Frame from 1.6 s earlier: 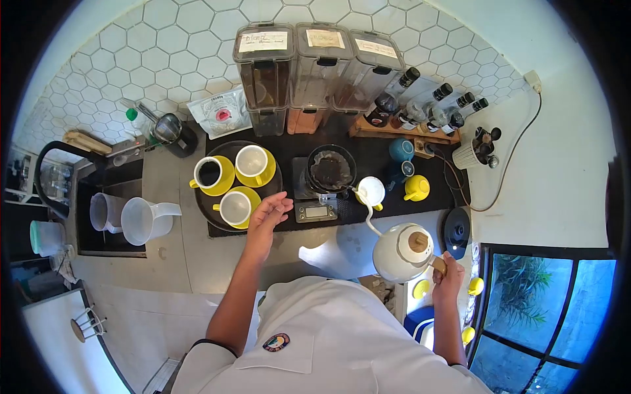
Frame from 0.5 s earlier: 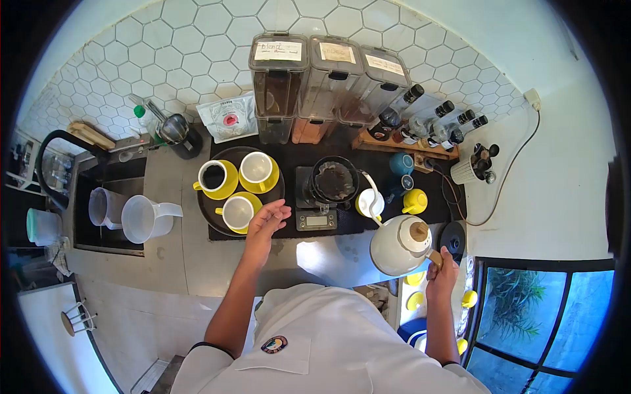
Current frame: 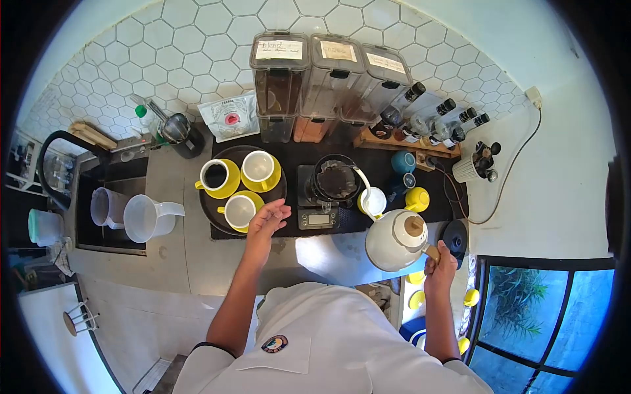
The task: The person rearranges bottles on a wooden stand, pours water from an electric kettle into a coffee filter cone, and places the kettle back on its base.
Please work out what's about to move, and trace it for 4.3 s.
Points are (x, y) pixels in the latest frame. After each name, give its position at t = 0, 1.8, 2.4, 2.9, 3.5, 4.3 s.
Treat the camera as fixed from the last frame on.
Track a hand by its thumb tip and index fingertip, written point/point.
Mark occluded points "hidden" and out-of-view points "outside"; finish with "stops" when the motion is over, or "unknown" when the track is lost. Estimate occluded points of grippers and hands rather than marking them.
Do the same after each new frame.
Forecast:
white gooseneck kettle: (397, 240) (397, 238) (398, 236) (399, 246) (399, 258) (388, 247)
right hand: (442, 242)/(436, 253) (442, 240)/(435, 252) (442, 238)/(435, 251) (443, 248)/(436, 260) (441, 260)/(436, 274) (433, 256)/(427, 265)

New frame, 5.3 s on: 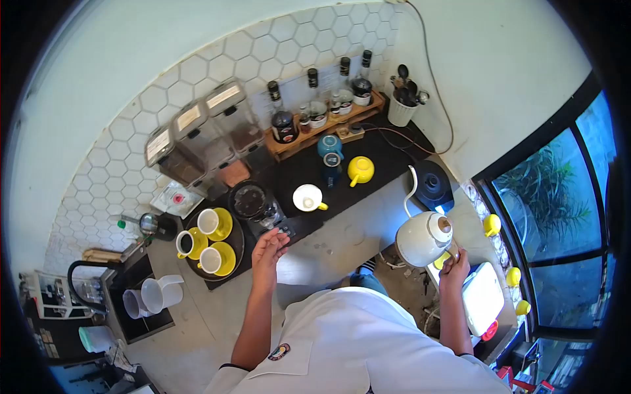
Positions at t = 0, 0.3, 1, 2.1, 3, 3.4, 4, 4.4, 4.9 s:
white gooseneck kettle: (424, 239) (447, 228) (445, 184) (432, 180) (437, 179) stops
left hand: (274, 240)/(277, 230) (330, 227)/(332, 216) (341, 241)/(337, 231) (340, 257)/(333, 248) (324, 248)/(322, 240) (266, 254)/(267, 245) (237, 262)/(240, 255) (226, 260)/(231, 253) (226, 252)/(230, 244)
right hand: (461, 247)/(457, 256) (481, 237)/(476, 243) (475, 188)/(471, 193) (460, 184)/(454, 184) (464, 186)/(468, 186) (344, 220)/(347, 212) (303, 216)/(316, 187) (294, 207)/(310, 185) (295, 210)/(315, 190)

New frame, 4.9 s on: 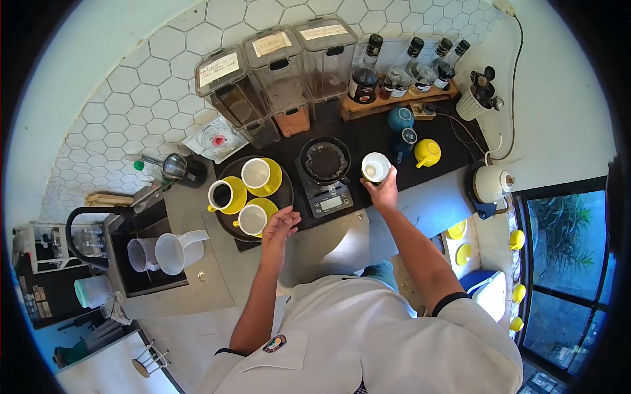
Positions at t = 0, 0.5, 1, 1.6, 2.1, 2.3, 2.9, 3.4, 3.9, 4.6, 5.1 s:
yellow cup with white interior: (376, 167) (376, 155) stops
left hand: (287, 219)/(291, 208) (285, 196)/(283, 185) (310, 158)/(301, 138) (306, 156)/(303, 136) (309, 158)/(307, 139) (309, 156)/(307, 139) (274, 171)/(277, 177) (361, 227)/(361, 218) (429, 242)/(429, 245) (470, 279)/(471, 269) (440, 275)/(438, 264)
right hand: (363, 180)/(388, 164) (362, 166)/(385, 153) (371, 183)/(400, 172) (375, 199)/(396, 190) (377, 202)/(394, 194) (377, 204)/(393, 196) (398, 219)/(408, 210) (418, 256)/(427, 248) (437, 284)/(435, 288) (514, 252)/(508, 252) (507, 254)/(501, 253)

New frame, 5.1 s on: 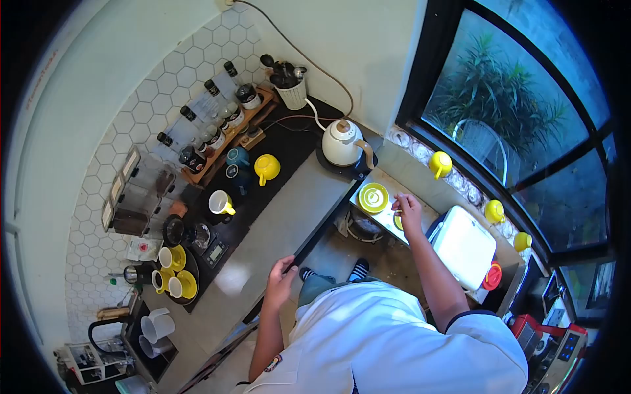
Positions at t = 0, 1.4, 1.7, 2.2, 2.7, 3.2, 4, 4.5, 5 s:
white gooseneck kettle: (343, 144) (340, 143) (340, 140) (315, 142) (234, 215) (214, 245) (208, 249) stops
left hand: (295, 267)/(293, 258) (289, 209)/(288, 206) (286, 216)/(286, 213) (257, 216)/(256, 210) (201, 237)/(197, 223) (193, 261)/(187, 241) (184, 261)/(178, 244) stops
right hand: (401, 194)/(395, 198) (363, 133)/(364, 149) (362, 126)/(363, 138) (341, 121)/(345, 136) (259, 190)/(268, 206) (228, 228)/(235, 247) (220, 231)/(225, 246) stops

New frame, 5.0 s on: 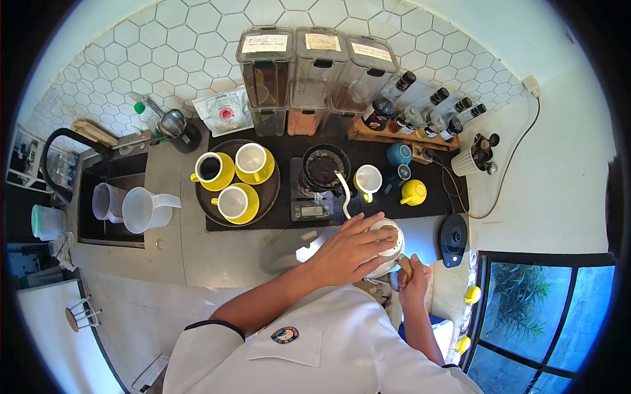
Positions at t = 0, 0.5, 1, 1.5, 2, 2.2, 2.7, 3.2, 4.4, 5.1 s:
white gooseneck kettle: (377, 247) (377, 249) (381, 252) (384, 255) (376, 255) (372, 251) (371, 237) (381, 232) (394, 253) (386, 256)
left hand: (379, 260)/(396, 242) (380, 261)/(396, 243) (385, 263)/(401, 244) (387, 268)/(405, 250) (378, 266)/(394, 250) (373, 263)/(389, 245) (371, 246)/(385, 226) (383, 244)/(395, 225) (396, 261)/(411, 243) (388, 265)/(400, 248)
right hand: (415, 255)/(405, 271) (414, 256)/(406, 272) (418, 259)/(409, 276) (420, 263)/(411, 280) (415, 260)/(408, 277) (410, 254)/(403, 274) (413, 237)/(405, 257) (424, 235)/(415, 254) (432, 255)/(424, 274) (423, 259)/(421, 275)

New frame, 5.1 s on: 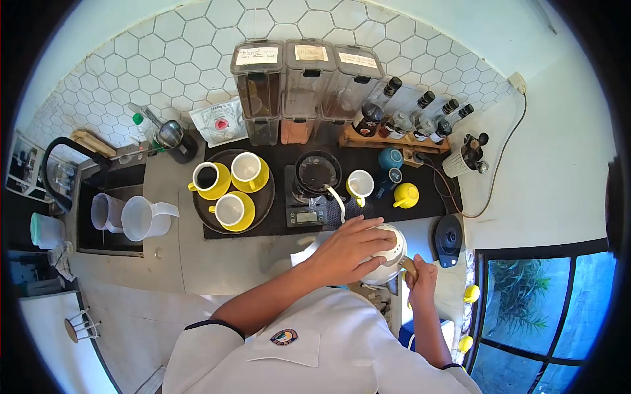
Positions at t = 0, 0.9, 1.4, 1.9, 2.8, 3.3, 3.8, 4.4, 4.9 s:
right hand: (416, 256)/(415, 272) (425, 257)/(415, 276) (422, 260)/(414, 278) (422, 261)/(412, 280) (419, 259)/(410, 279) (418, 259)/(409, 277) (417, 258)/(409, 276) (414, 258)/(407, 276) (409, 255)/(402, 272)

